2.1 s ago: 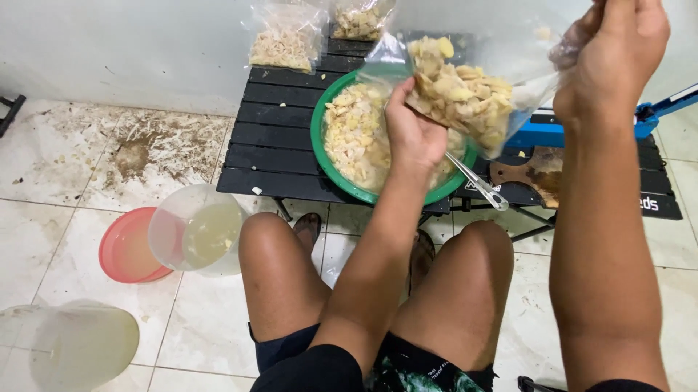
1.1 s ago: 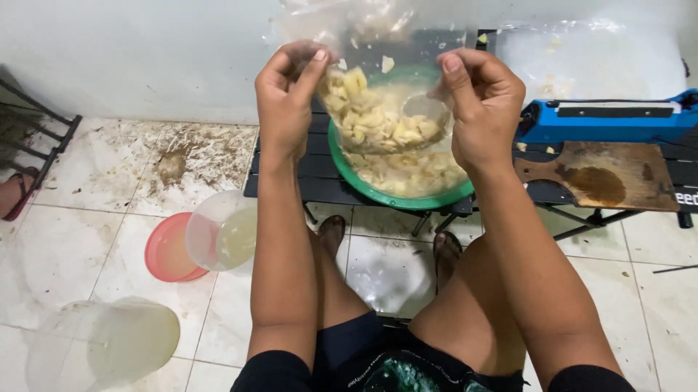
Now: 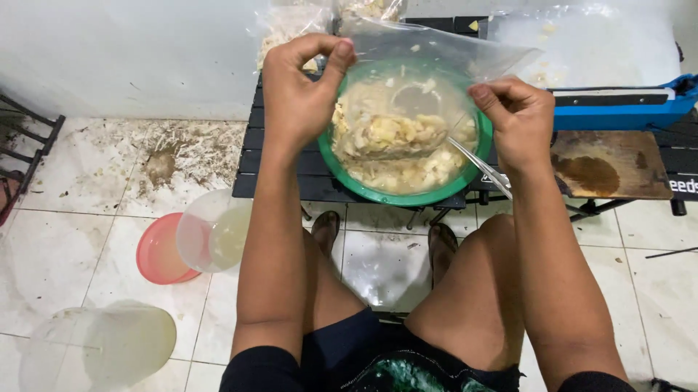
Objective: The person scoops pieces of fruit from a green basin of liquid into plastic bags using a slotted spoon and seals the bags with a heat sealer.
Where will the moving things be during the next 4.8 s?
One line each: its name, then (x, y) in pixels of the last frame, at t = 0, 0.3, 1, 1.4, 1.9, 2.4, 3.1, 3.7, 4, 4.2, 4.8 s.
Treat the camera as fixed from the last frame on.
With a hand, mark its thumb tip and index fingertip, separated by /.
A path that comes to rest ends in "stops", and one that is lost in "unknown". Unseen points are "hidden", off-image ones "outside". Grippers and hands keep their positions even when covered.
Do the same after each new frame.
clear plastic bag of fruit pieces: (395, 109) (352, 102) (308, 133) (304, 138) (299, 140) (286, 135) (280, 125) (280, 123) (281, 124) (278, 125) (271, 124)
metal strainer spoon: (445, 135) (445, 135) (445, 135) (445, 135) (445, 135) (445, 135) (431, 128) (436, 114) (443, 112) (443, 112) (351, 99)
left hand: (353, 43)/(358, 55) (273, 34)/(277, 41) (274, 66)/(282, 67) (290, 98)/(289, 107) (291, 99)/(296, 101) (245, 108)/(253, 109) (234, 104)/(244, 113) (235, 107)/(244, 112) (236, 103)/(241, 110) (234, 103)/(240, 110) (230, 106)/(241, 115)
right hand: (474, 88)/(474, 88) (412, 101)/(408, 103) (330, 164)/(341, 181) (330, 166)/(330, 173) (318, 119)/(317, 125) (324, 123)/(325, 131) (462, 161)/(483, 146) (491, 157)/(483, 148) (493, 159)/(486, 149) (487, 158)/(485, 146) (422, 135)/(420, 125)

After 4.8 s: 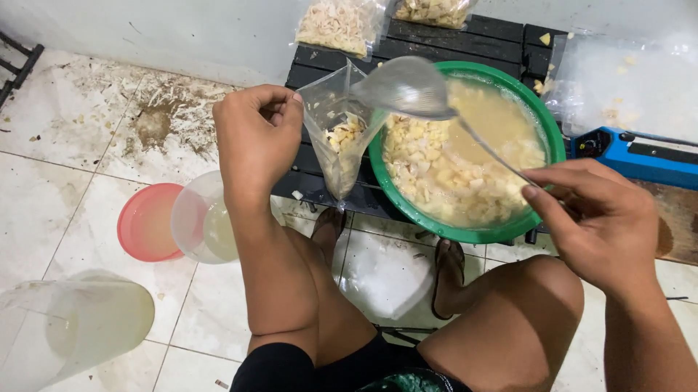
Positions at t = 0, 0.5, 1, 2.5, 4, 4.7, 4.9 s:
clear plastic bag of fruit pieces: (341, 131) (339, 135) (329, 137) (344, 128) (325, 136) stops
metal strainer spoon: (462, 124) (397, 114) (371, 116) (579, 146) (376, 102) (360, 113) (361, 120)
left hand: (295, 100)/(305, 113) (292, 98)/(302, 106) (285, 89)/(289, 105) (287, 87)/(297, 98) (281, 89)/(292, 98) (272, 90)/(280, 102) (279, 89)/(286, 102)
right hand: (533, 182)/(533, 169) (477, 165)/(459, 147) (464, 151)/(438, 138) (578, 205)/(577, 202) (470, 123)/(448, 106) (437, 114)/(423, 107) (438, 115)/(421, 110)

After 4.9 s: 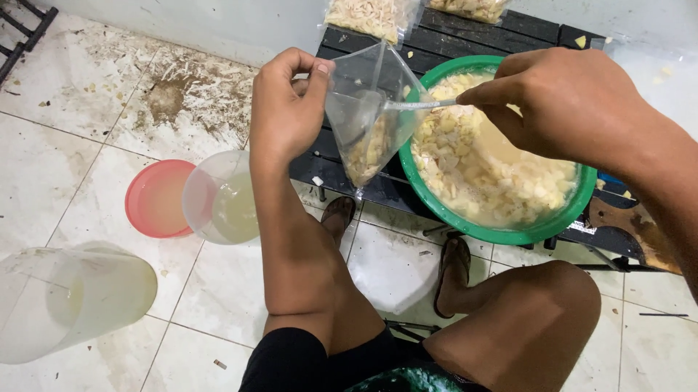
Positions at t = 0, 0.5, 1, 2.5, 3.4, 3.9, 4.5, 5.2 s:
metal strainer spoon: (399, 106) (431, 82) (459, 65) (410, 70) (405, 94) (412, 102) (553, 50) (548, 160)
left hand: (323, 65)/(328, 79) (344, 63)/(348, 79) (346, 64)/(354, 78) (322, 63)/(328, 76) stops
right hand: (485, 105)/(466, 99) (527, 76)/(510, 65) (611, 50)/(574, 31) (510, 45)/(493, 45) (503, 80)/(483, 67) (487, 81)/(460, 81) (661, 110)/(645, 96) (587, 212)/(585, 197)

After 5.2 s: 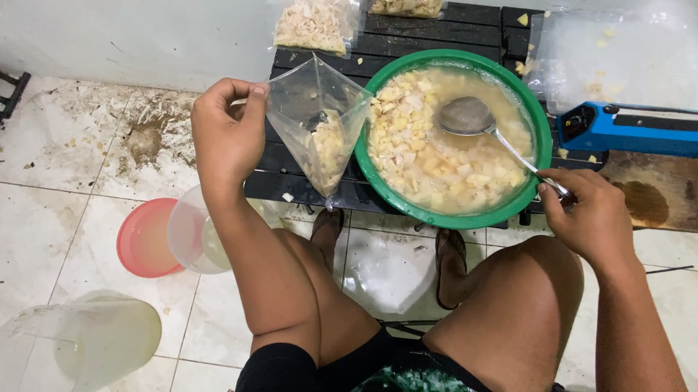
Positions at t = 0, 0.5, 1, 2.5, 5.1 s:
clear plastic bag of fruit pieces: (322, 131) (321, 132) (317, 132) outside (674, 154)
metal strainer spoon: (504, 142) (514, 156) stops
blue heat sealer: (638, 131) (638, 131) (638, 131) (638, 131) (680, 134)
left hand: (256, 89)/(267, 97) (264, 90)/(270, 100) (252, 92)/(262, 100) outside (619, 102)/(613, 99)
right hand: (547, 186)/(542, 172) (449, 89)/(441, 81) (317, 87)/(299, 80) outside outside

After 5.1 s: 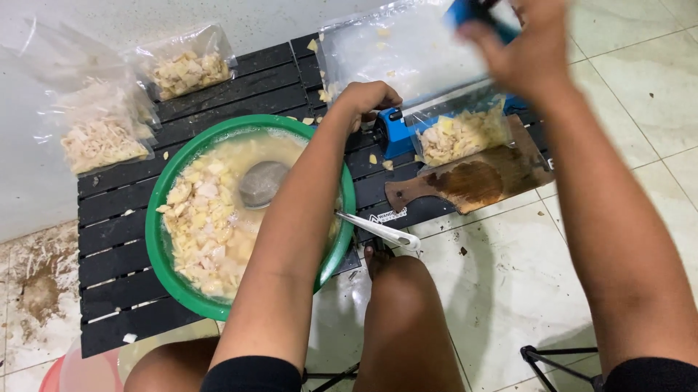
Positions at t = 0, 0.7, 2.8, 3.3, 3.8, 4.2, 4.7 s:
clear plastic bag of fruit pieces: (460, 128) (452, 143) (441, 132) (444, 135) (441, 135) stops
blue heat sealer: (453, 111) (451, 114) hidden hidden hidden (416, 126) (419, 126)
left hand: (395, 99)/(387, 100) (403, 79)/(388, 92) (394, 121)/(407, 114) (392, 121)/(407, 114) (392, 122)/(405, 109) (390, 123)/(407, 116) (391, 119)/(405, 115)
right hand: (470, 7)/outside (406, 113)/(399, 96) unknown

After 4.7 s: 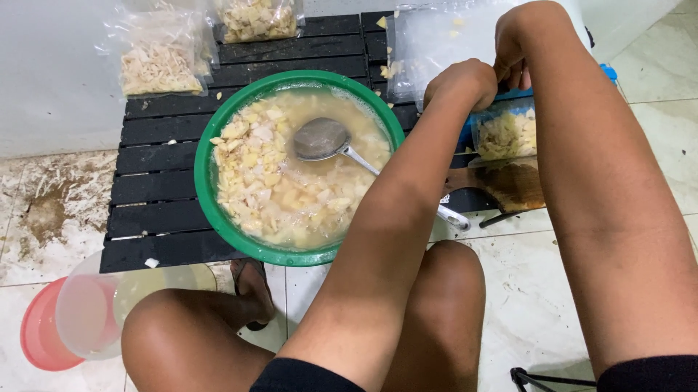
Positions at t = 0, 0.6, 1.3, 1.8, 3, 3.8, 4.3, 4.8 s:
clear plastic bag of fruit pieces: (505, 131) (506, 129) (506, 129) (522, 128) (510, 133) (529, 128) (526, 126) (522, 126)
blue heat sealer: (517, 99) (516, 97) (517, 96) (531, 99) (536, 93) (534, 100) (526, 102) (526, 102)
left hand: (461, 103)/(477, 101) (463, 99)/(478, 87) (466, 97)/(477, 82) (473, 92)/(478, 99) (446, 98)/(444, 107) (460, 98)/(464, 100) (460, 101)/(463, 103) (470, 99)/(469, 103)
right hand: (496, 77)/(509, 86) (496, 75)/(507, 82) (494, 76)/(504, 81) (499, 78)/(503, 89) (483, 83)/(486, 73) outside outside (578, 96)/(578, 100)

